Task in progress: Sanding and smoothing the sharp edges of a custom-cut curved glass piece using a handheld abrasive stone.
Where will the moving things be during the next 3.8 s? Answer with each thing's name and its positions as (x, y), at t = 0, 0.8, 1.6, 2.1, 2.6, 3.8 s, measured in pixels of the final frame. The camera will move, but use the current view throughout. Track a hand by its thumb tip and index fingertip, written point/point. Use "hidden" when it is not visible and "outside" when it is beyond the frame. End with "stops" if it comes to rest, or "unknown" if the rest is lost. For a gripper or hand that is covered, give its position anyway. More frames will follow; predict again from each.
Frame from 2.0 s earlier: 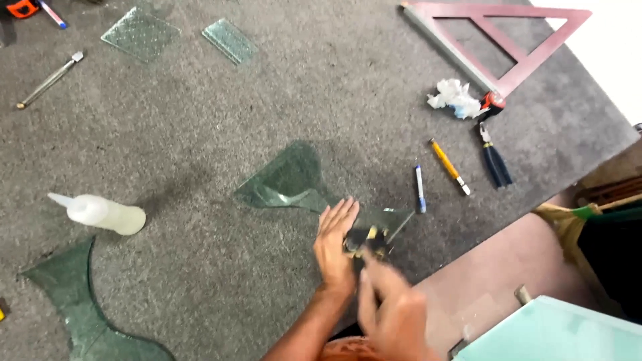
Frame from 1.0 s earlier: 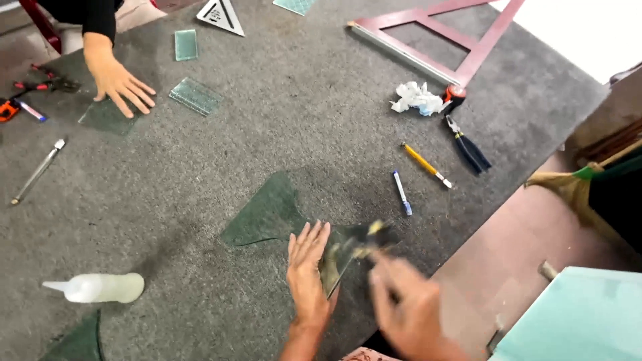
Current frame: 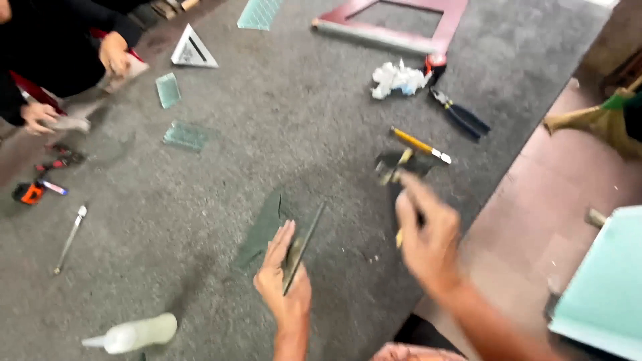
vase-shaped glass piece: (276, 236) (274, 242) (287, 271) (262, 251) (269, 273) (300, 306)
black and yellow edge sanding tool: (399, 172) (223, 239) (305, 144) (335, 226) (293, 267) outside
left hand: (296, 249)/(294, 231) (266, 272)/(268, 274) (237, 263)/(228, 252) (197, 285)/(182, 270) (194, 328)/(204, 325) outside
right hand: (407, 202)/(403, 181) (246, 252)/(246, 250) (313, 166)/(301, 151) (345, 240)/(335, 227) (305, 280)/(294, 272) outside

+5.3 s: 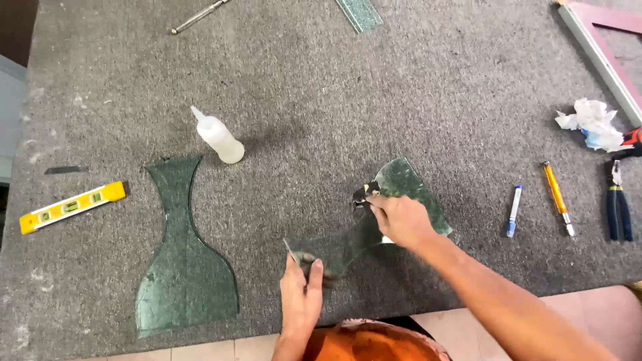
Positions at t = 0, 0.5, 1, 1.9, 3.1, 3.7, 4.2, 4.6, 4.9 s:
vase-shaped glass piece: (369, 231) (371, 226) (390, 223) (395, 213) (410, 212) (404, 217) (426, 212) (432, 213) (442, 234)
black and yellow edge sanding tool: (367, 195) (366, 187) (365, 191) (415, 137) (327, 202) (317, 210) (371, 221) (363, 221) (372, 238)
left hand: (317, 258)/(317, 260) (322, 241)/(314, 255) (333, 237)/(321, 254) (335, 235)/(321, 250) (345, 229)/(333, 228) (341, 240)/(327, 229) (352, 242)/(336, 242) (362, 249)/(339, 253) (368, 264)/(349, 268)
right hand: (370, 210)/(374, 224) (376, 198)/(377, 205) (391, 193)/(386, 189) (424, 156)/(413, 153) (347, 211)/(331, 208) (337, 223)/(332, 229) (370, 228)/(352, 225) (385, 239)/(370, 229) (394, 256)/(381, 250)

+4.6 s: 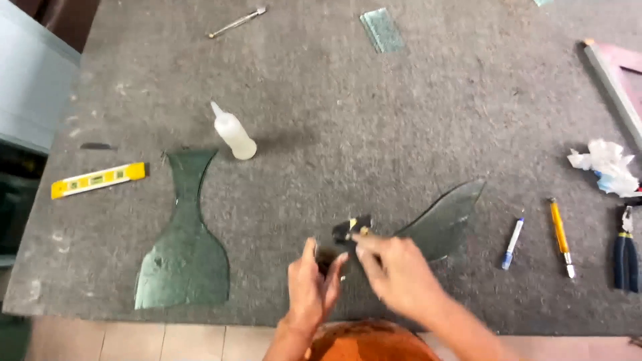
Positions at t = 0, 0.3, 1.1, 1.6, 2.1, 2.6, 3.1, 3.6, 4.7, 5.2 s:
vase-shaped glass piece: (419, 233) (427, 254) (438, 260) (434, 263) (417, 253) (419, 257) (398, 247) hidden (386, 232) (390, 220)
black and yellow edge sanding tool: (352, 232) (357, 249) (404, 250) (390, 247) (502, 207) (496, 210) (481, 221) (562, 234) (474, 282) (474, 282)
left hand: (348, 259)/(326, 259) (351, 273)/(333, 275) (354, 278)/(343, 275) (355, 273)/(342, 273) (357, 261)/(340, 263) (357, 253)/(338, 252) (329, 252)/(324, 256) unknown
right hand: (370, 251)/(358, 240) (375, 269)/(365, 262) (398, 269)/(394, 276) (393, 278)/(384, 257) (476, 247)/(470, 238) (484, 244)/(480, 234) (499, 241)/(492, 249) (552, 239)/(544, 248) (461, 292)/(475, 278) (466, 294)/(478, 279)

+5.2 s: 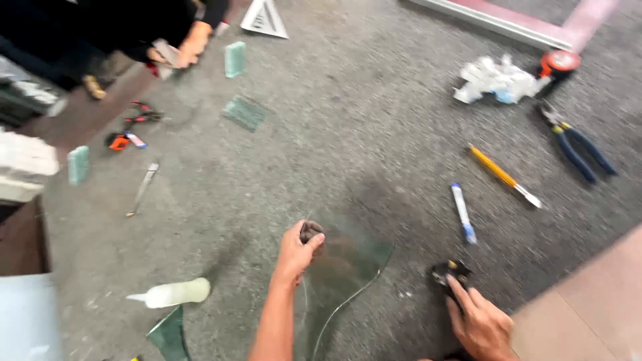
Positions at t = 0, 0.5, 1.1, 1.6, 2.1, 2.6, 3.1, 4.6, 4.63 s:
vase-shaped glass piece: (331, 281) (248, 234) (247, 284) (234, 249) (235, 230) (253, 270) (274, 248) (269, 267) (262, 246)
black and yellow edge sanding tool: (450, 278) (375, 265) (210, 239) (185, 264) (183, 252) (220, 211) (229, 181) (229, 204) (208, 240)
left hand: (320, 236)/(318, 234) (206, 258)/(204, 261) (230, 280)/(236, 260) (219, 285)/(227, 293) (225, 281)/(232, 272) (238, 283)/(241, 273) (250, 270)/(252, 299) (246, 282)/(245, 285) (243, 285)/(240, 302)

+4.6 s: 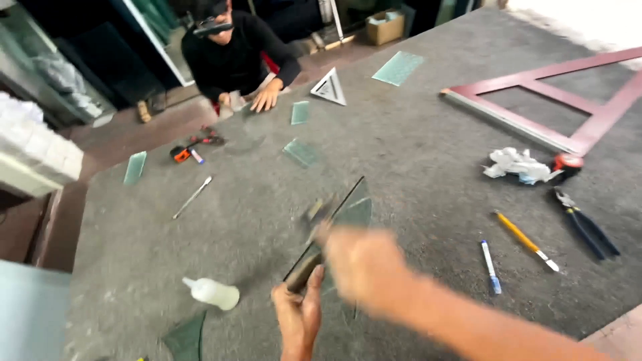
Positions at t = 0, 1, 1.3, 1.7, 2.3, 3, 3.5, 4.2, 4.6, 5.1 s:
vase-shaped glass piece: (336, 241) (336, 258) (327, 253) (337, 250) (331, 256) (324, 252) (333, 232) (333, 250) (330, 229) (319, 259)
black and yellow edge sanding tool: (319, 214) (331, 187) (316, 204) (354, 167) (325, 204) (305, 212) (279, 249) (339, 171) (291, 232) (309, 209)
left hand: (315, 270)/(306, 288) (311, 267)/(309, 268) (313, 263)/(314, 267) (317, 269)/(317, 257) (320, 267)/(316, 272) (316, 269)/(301, 284) (312, 272)/(311, 282) (312, 263)/(311, 256) (314, 269)/(310, 268) (310, 266)/(307, 261)
right hand: (332, 248)/(320, 224) (338, 221)/(323, 210) (336, 220)/(323, 206) (354, 202)/(346, 193) (336, 230)/(327, 211) (318, 252)/(312, 237) (305, 268)/(298, 248) (340, 206)/(335, 191) (314, 253)/(308, 241) (317, 250)/(305, 225)

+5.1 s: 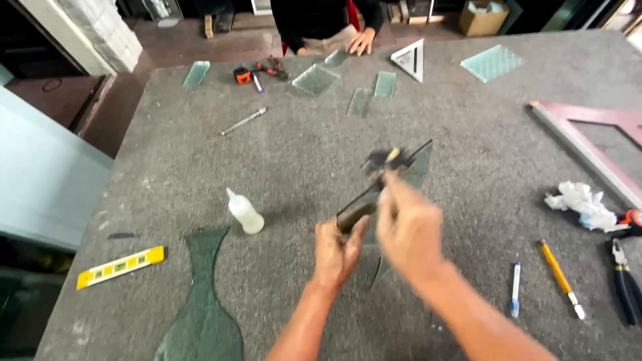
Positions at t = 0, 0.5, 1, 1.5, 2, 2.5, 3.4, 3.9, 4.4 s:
vase-shaped glass piece: (376, 216) (383, 215) (416, 229) (397, 254) (397, 252) (401, 242) (386, 240) (389, 246) (393, 239)
black and yellow edge sanding tool: (387, 164) (396, 152) (498, 217) (432, 273) (440, 262) (431, 256) (406, 262) (443, 242) (463, 232)
left hand: (367, 218)/(362, 214) (366, 214)/(371, 202) (367, 255)/(402, 237) (395, 292)/(399, 277) (397, 291)/(400, 271) (381, 277)/(388, 260) (373, 300)/(377, 265) (373, 279)/(375, 263) (380, 268)/(385, 260)
right hand: (381, 206)/(377, 178) (401, 179)/(391, 172) (502, 253)/(500, 224) (426, 311)/(422, 284) (436, 298)/(429, 277) (416, 279)/(408, 269) (431, 290)/(423, 289) (444, 268)/(435, 250) (448, 264)/(441, 255)

